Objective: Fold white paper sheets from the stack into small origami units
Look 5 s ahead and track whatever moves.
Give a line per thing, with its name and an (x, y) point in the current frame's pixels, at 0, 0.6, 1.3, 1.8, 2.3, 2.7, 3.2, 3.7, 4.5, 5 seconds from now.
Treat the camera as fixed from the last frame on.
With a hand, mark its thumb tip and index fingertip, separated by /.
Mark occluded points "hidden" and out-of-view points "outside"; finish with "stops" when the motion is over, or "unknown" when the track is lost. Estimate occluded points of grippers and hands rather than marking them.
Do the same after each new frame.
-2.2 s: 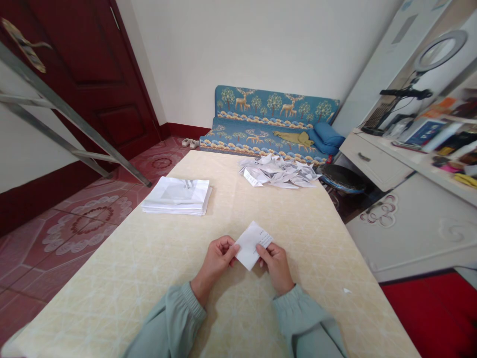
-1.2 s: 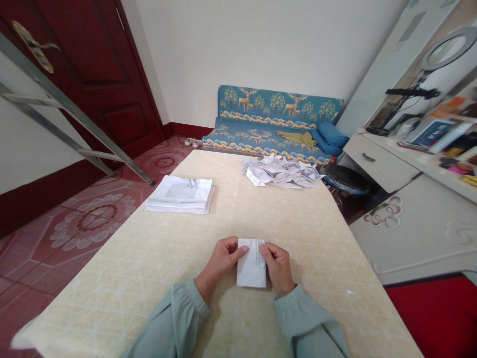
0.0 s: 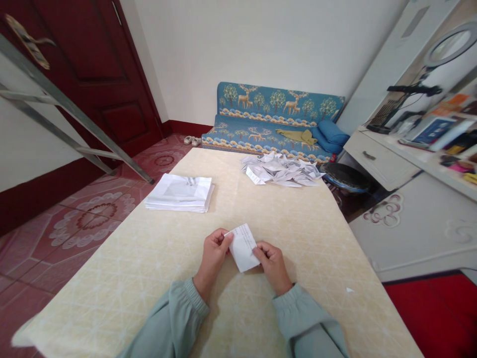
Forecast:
folded white printed paper: (244, 248) (254, 259) (249, 274) (254, 270) (257, 267) (257, 266) (253, 261) (246, 266) (246, 264) (261, 257)
left hand: (235, 235)/(232, 243) (244, 252)/(240, 249) (245, 257)/(247, 259) (241, 254)/(245, 256) (240, 248)/(242, 251) (241, 246)/(244, 250) (241, 242)/(243, 243) (242, 248)/(237, 257) (243, 248)/(242, 252) (228, 241)/(230, 246)
right hand: (254, 249)/(253, 256) (260, 245)/(261, 248) (251, 257)/(252, 261) (257, 253)/(259, 256) (262, 251)/(264, 255) (262, 251)/(265, 256) (261, 247)/(263, 251) (257, 253)/(255, 259) (252, 251)/(251, 255) (272, 245)/(273, 249)

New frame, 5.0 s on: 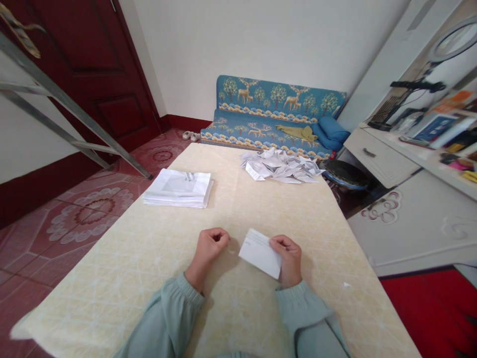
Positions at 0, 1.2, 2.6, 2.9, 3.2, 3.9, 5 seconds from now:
folded white printed paper: (260, 253) (250, 243) (244, 234) (242, 236) (246, 223) (248, 230) (249, 232)
left hand: (227, 237)/(229, 242) (234, 234)/(242, 237) (230, 234)/(228, 241) (229, 231)/(229, 236) (218, 227)/(217, 213) (234, 251)/(250, 248) (235, 253)/(251, 251)
right hand: (272, 241)/(272, 245) (266, 239)/(260, 236) (262, 242)/(262, 227) (259, 247)/(251, 240) (256, 244)/(249, 230) (264, 240)/(259, 235) (264, 247)/(262, 243)

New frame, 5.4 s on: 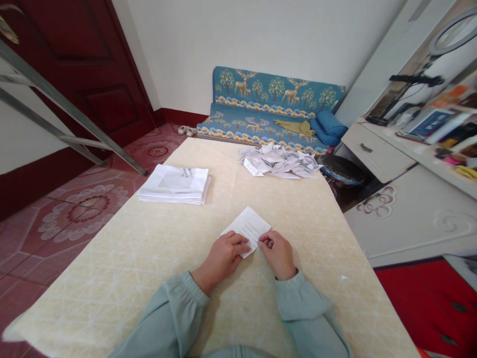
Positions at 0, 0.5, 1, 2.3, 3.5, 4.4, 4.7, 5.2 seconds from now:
left hand: (241, 253)/(254, 252) (243, 250)/(249, 249) (243, 241)/(243, 242) (241, 242)/(239, 243) (241, 238)/(235, 245) (241, 236)/(236, 241) stops

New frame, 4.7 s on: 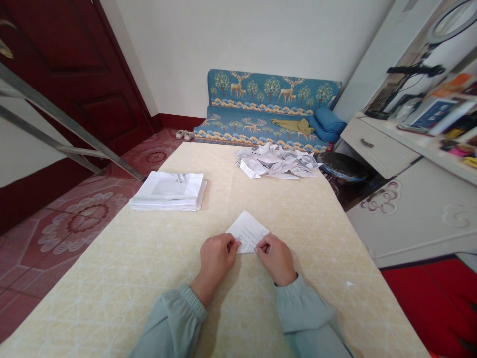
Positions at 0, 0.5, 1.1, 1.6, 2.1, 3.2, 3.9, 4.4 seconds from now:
folded white printed paper: (247, 233) (247, 232) (248, 232) (248, 232) (248, 230) (256, 243) (252, 256) (252, 259)
left hand: (238, 243)/(233, 247) (237, 241)/(234, 247) (238, 240)/(233, 245) (237, 240)/(235, 240) (240, 242)/(240, 243) (248, 262)/(249, 257) (247, 257)/(246, 259) (247, 257)/(248, 256)
right hand: (262, 249)/(259, 250) (262, 249)/(259, 250) (262, 249)/(258, 250) (261, 248)/(259, 249) (252, 248)/(257, 249) (271, 250)/(275, 257) (257, 255)/(245, 243) (254, 238)/(245, 225)

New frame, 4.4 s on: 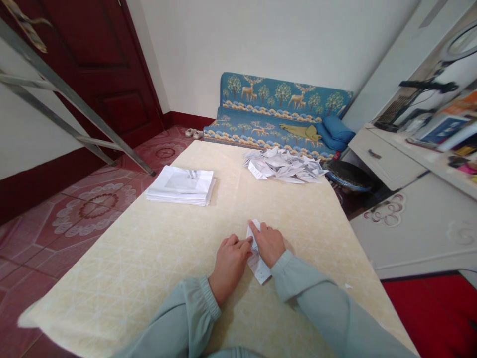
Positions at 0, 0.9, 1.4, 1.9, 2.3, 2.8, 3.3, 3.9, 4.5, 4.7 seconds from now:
folded white printed paper: (256, 255) (259, 251) (257, 252) (259, 250) (259, 250) (259, 249) (259, 247) (256, 244) stops
left hand: (251, 252)/(252, 251) (250, 252)/(253, 249) (246, 252)/(252, 253) (245, 251)/(252, 252) (245, 250)/(252, 252) (245, 250)/(251, 252) (232, 255)/(251, 257) (232, 259)/(248, 266) (228, 259)/(246, 265) (228, 258)/(245, 265)
right hand: (259, 236)/(251, 223) (274, 266)/(261, 255) (268, 263)/(256, 254) (266, 281)/(255, 268) (257, 288)/(251, 269) (258, 278)/(252, 275) (255, 278)/(256, 267) (261, 264)/(257, 265) (260, 253)/(260, 255) (260, 253)/(260, 255)

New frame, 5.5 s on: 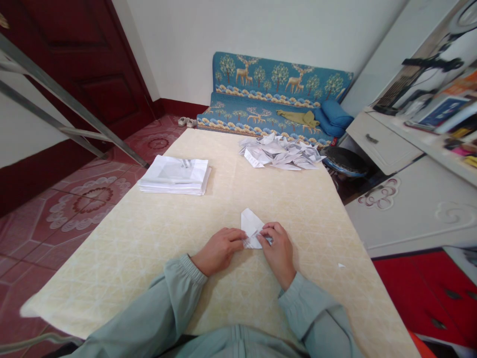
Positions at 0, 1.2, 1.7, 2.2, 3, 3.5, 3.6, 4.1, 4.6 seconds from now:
folded white printed paper: (252, 230) (251, 228) (253, 233) (262, 236) (257, 244) stops
left hand: (232, 248)/(247, 250) (242, 249)/(254, 243) (264, 258)/(260, 242) (262, 252)/(257, 244) (254, 248)/(259, 239) (252, 246)/(259, 238) (252, 246)/(259, 238) (251, 249)/(258, 238) (251, 251)/(256, 237)
right hand: (260, 235)/(259, 236) (263, 229)/(259, 221) (246, 224)/(240, 222) (267, 229)/(268, 231) (260, 222)/(262, 226) (262, 220)/(264, 224) (263, 221)/(264, 223) (261, 219)/(262, 220) (253, 223)/(254, 222)

